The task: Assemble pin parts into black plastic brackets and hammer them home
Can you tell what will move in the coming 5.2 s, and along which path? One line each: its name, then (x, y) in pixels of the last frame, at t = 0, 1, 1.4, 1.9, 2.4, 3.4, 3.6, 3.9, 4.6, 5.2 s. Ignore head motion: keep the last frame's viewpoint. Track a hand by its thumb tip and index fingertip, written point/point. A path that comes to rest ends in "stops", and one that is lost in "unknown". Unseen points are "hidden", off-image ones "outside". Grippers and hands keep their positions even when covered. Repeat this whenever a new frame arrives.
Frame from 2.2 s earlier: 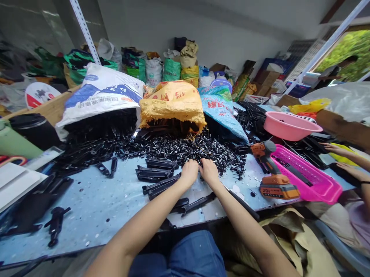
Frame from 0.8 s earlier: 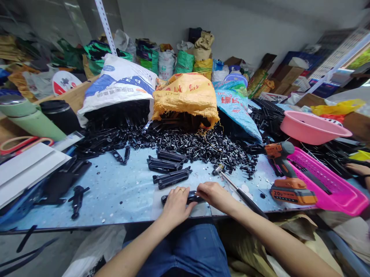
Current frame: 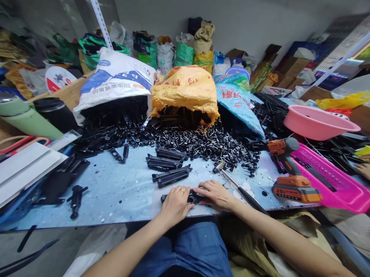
black plastic channel bracket: (182, 197) (184, 205) (185, 209) (165, 187) (162, 188) stops
black plastic channel bracket: hidden hidden hidden hidden (207, 191) (192, 188) (194, 191) (194, 190) (188, 191) (179, 199)
short black plastic lever: (116, 155) (116, 155) (116, 155) (116, 155) (135, 164) (183, 187) (182, 188) hidden hidden hidden
black plastic channel bracket: (172, 176) (172, 176) (164, 178) (164, 173) stops
right hand: (200, 203)/(192, 190) (195, 230)/(181, 218) (179, 178)/(179, 173) (189, 122)/(191, 118) (213, 187)/(207, 180) (189, 191)/(184, 175) (190, 199)/(184, 180) (188, 194)/(183, 178) (185, 196)/(185, 174) (234, 128)/(238, 126)

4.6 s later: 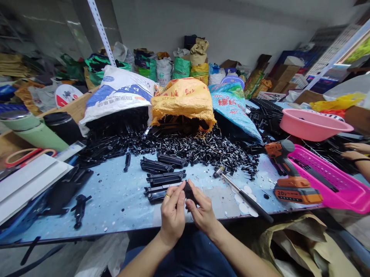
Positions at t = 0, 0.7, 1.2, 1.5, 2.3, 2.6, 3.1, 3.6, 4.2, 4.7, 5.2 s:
black plastic channel bracket: (190, 195) (182, 205) (172, 204) (174, 204) (174, 206) (174, 205) (172, 206) (180, 205) (176, 206) (176, 205) (172, 206)
long black bracket arm: hidden hidden (231, 154) (203, 215) (207, 210) (211, 207) (217, 202) stops
left hand: (182, 194)/(186, 181) (181, 210)/(198, 203) (182, 205)/(188, 198) (185, 206)/(190, 197) (193, 222)/(191, 195) (157, 206)/(157, 201) (166, 212)/(160, 217) (164, 211)/(167, 205) (164, 209)/(164, 204) (163, 209)/(164, 202) (164, 209)/(163, 205)
right hand: (187, 201)/(187, 179) (232, 133)/(236, 131) (225, 158)/(226, 154) (207, 223)/(210, 215) (209, 213)/(213, 207) (200, 208)/(198, 195) (179, 211)/(180, 200) (187, 206)/(189, 202) (188, 205)/(191, 202) (188, 204)/(191, 205) (184, 203)/(187, 210)

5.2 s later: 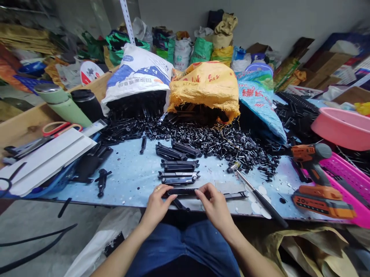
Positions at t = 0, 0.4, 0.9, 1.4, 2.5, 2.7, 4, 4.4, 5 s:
left hand: (175, 193)/(174, 189) (174, 194)/(173, 188) (172, 195)/(174, 189) (173, 196)/(174, 189) (167, 189)/(174, 190) (166, 190)/(173, 190) (172, 190)/(174, 190) stops
right hand: (197, 191)/(199, 198) (203, 186)/(209, 190) (199, 187)/(206, 191) (198, 188)/(206, 191) (200, 187)/(208, 191) (199, 188)/(207, 192) (199, 188)/(204, 194) (200, 188)/(203, 195) (204, 186)/(212, 182)

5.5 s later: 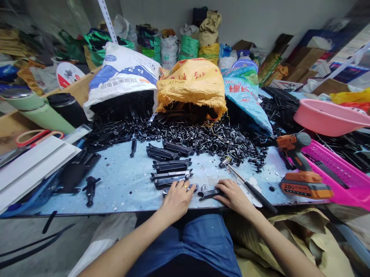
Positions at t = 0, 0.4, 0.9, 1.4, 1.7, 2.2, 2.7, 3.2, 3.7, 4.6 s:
black plastic channel bracket: (179, 191) (179, 191) (176, 192) (178, 196) (178, 196) (190, 192) stops
long black bracket arm: (215, 192) (209, 198) (205, 199) (206, 202) (205, 200) (215, 198) (217, 201) (217, 201) (217, 201) (208, 198)
left hand: (191, 193)/(195, 185) (200, 203)/(196, 186) (198, 206)/(193, 183) (200, 210)/(195, 191) (197, 205)/(195, 192) (205, 162)/(203, 161) (187, 159)/(186, 159) (170, 189)/(172, 196) (175, 194)/(179, 188) (201, 209)/(199, 188)
right hand: (214, 197)/(215, 190) (206, 203)/(210, 197) (206, 202)/(210, 197) (208, 204)/(212, 198) (208, 203)/(211, 196) (213, 202)/(216, 196) (212, 152)/(210, 152) (210, 176)/(207, 173) (207, 190)/(205, 186) (209, 205)/(205, 191)

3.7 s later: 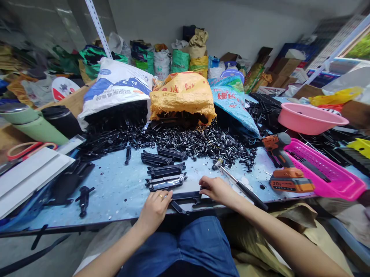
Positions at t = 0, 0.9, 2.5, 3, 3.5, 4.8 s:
orange and grey cordless drill: (284, 162) (284, 162) (284, 162) hidden hidden (155, 151)
black plastic channel bracket: (185, 196) (186, 199) (166, 204) stops
left hand: (170, 199)/(174, 192) (197, 212)/(194, 192) (190, 168)/(173, 161) (181, 162)/(167, 154) (192, 168)/(181, 156) (192, 186)/(177, 171)
right hand: (201, 192)/(199, 189) (204, 207)/(200, 194) unknown

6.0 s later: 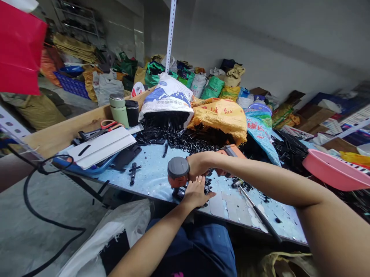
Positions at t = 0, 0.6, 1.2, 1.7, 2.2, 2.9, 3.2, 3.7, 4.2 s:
orange and grey cordless drill: (202, 165) (237, 160) (243, 154) (239, 157) (240, 165) (250, 179) (248, 185) (307, 202) (315, 198)
left hand: (216, 193)/(205, 177) (197, 210)/(198, 184) (197, 206)/(198, 184) (198, 205)/(199, 184) (198, 204)/(199, 184) (199, 203)/(199, 184) (198, 204)/(199, 187) (203, 197)/(201, 193) (193, 191)/(190, 186)
right hand: (194, 181)/(194, 181) (217, 165)/(216, 164) (229, 162)/(228, 161) (226, 166)/(223, 166) (226, 177)/(223, 175) (230, 190)/(229, 188) (227, 197)/(225, 196) (271, 192)/(267, 186) (290, 186)/(295, 188)

